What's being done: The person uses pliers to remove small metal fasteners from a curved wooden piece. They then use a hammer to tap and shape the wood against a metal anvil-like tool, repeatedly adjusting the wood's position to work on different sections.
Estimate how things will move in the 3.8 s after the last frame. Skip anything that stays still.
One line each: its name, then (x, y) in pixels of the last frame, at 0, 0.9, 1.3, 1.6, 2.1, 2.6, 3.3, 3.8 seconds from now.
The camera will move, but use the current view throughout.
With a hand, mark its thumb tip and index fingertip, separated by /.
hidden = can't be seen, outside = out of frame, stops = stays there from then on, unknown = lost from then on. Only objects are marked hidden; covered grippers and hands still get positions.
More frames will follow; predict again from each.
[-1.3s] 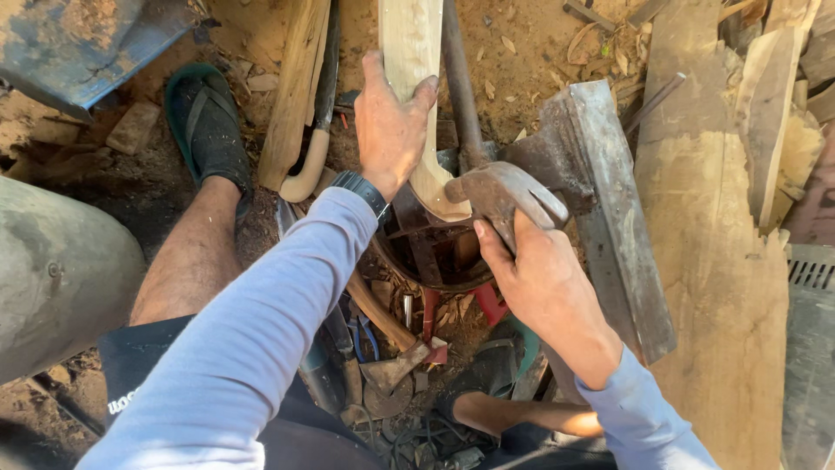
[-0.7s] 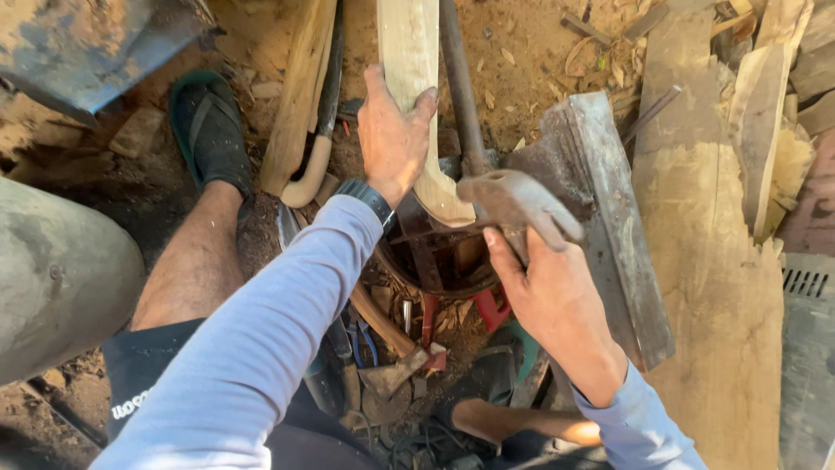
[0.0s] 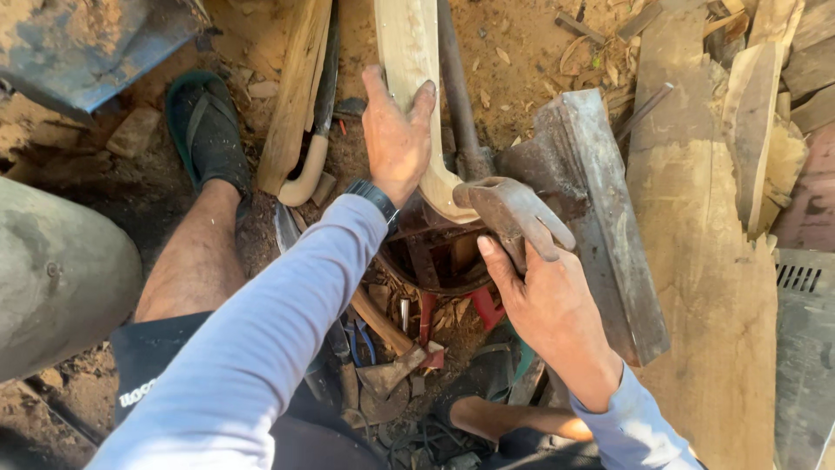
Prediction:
curved pale wooden piece: (411, 76) (418, 78) (414, 70) (405, 61) (382, 70) (377, 78) (388, 78) (384, 73)
claw hammer: (514, 227) (502, 234) (519, 235) (497, 234) (531, 231) (523, 235) (540, 216) (521, 214)
left hand: (427, 86)/(390, 64) (433, 86)/(396, 63) (432, 80)/(392, 54) (426, 88)/(389, 69) (454, 148)/(451, 139) (431, 135)/(428, 130) (436, 137)/(435, 137) (439, 132)/(436, 128)
right hand: (488, 243)/(504, 217) (479, 246)/(493, 219) (480, 244)/(499, 201) (454, 253)/(474, 212) (500, 230)/(512, 215) (492, 233)/(503, 226) (504, 214)/(522, 218) (491, 222)/(515, 234)

